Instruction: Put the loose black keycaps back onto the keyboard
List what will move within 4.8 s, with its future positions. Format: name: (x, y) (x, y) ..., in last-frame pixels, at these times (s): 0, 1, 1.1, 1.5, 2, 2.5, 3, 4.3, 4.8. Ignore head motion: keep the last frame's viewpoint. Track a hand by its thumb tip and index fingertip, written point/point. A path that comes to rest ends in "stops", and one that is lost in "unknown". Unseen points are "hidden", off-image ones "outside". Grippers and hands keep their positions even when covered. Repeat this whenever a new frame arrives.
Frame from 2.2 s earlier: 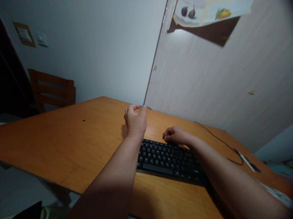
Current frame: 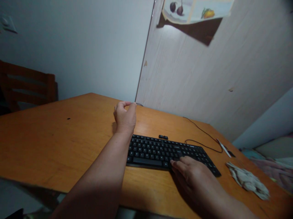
left hand: (133, 104)/(130, 105) (134, 104)/(131, 105) (134, 104)/(131, 105) (134, 105)/(132, 105) (135, 105)/(132, 106) (135, 105)/(132, 105) (134, 106)/(132, 106) (148, 108)/(145, 110) (150, 110)/(148, 112)
right hand: (177, 169)/(175, 175) (182, 181)/(169, 165) (182, 181)/(169, 165) (182, 181)/(169, 163) (182, 179)/(169, 163) (179, 175)/(171, 163) (176, 166)/(171, 166) (180, 171)/(177, 170) (180, 171)/(178, 169)

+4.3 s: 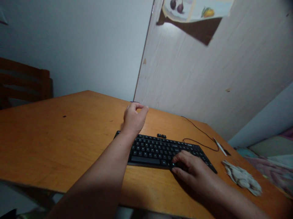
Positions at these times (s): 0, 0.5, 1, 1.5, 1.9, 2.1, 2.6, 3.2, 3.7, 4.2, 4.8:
black keycap with Windows logo: (173, 165) (173, 165) (170, 164) (173, 165) (178, 158) (179, 154) (173, 151) (171, 163) stops
left hand: (147, 107)/(144, 108) (149, 109)/(146, 110) (150, 110)/(147, 111) (150, 110)/(147, 111) (168, 131)/(168, 130) (174, 149)/(177, 147) (172, 151)/(174, 144) (168, 146)/(170, 142) (170, 157)/(171, 137) (169, 163)/(169, 136) (163, 139)/(164, 124)
right hand: (178, 169)/(175, 168) (178, 169)/(176, 167) (171, 168)/(178, 169) (175, 170)/(174, 169) (178, 162)/(177, 157) (180, 159)/(177, 153) (179, 155)/(173, 147) (175, 166)/(172, 165) (174, 166)/(173, 170) (174, 167)/(172, 172) (178, 176)/(170, 166)

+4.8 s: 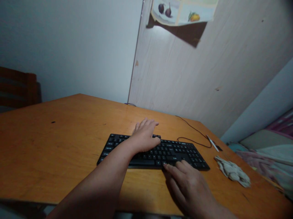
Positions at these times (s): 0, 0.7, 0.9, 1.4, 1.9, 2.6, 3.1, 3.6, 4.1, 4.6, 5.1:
black keycap: (154, 136) (154, 136) (154, 136) (154, 135) (155, 137) (154, 129) (159, 132) (171, 151) (172, 148) (166, 140) (169, 146)
left hand: (157, 140)/(158, 125) (144, 124)/(144, 119) (143, 124)/(143, 118) (144, 125)/(144, 119) (144, 125)/(144, 121) (153, 130)/(153, 129) (157, 132)/(155, 131) (166, 139)/(163, 136) (171, 147)/(168, 146) (165, 139)/(162, 137) (167, 145)/(166, 144)
right hand: (173, 176)/(165, 167) (168, 143)/(164, 143) (158, 136)/(158, 134) (155, 135)/(155, 136) (158, 136)/(158, 137) (154, 131)/(155, 132) (160, 135)/(159, 134) (173, 153)/(171, 154) (172, 148)/(171, 151) (166, 144)/(168, 142) (170, 150)/(168, 149)

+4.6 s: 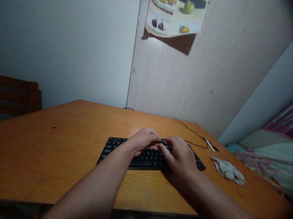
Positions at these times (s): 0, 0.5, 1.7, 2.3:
black keycap: (161, 141) (163, 146) (167, 162) (167, 164)
left hand: (161, 140)/(158, 138) (163, 146)/(162, 145) (158, 137)/(158, 136) (157, 136)/(156, 135)
right hand: (162, 146)/(164, 143) (166, 151)/(164, 150) (170, 165)/(171, 168) (175, 177)/(165, 165)

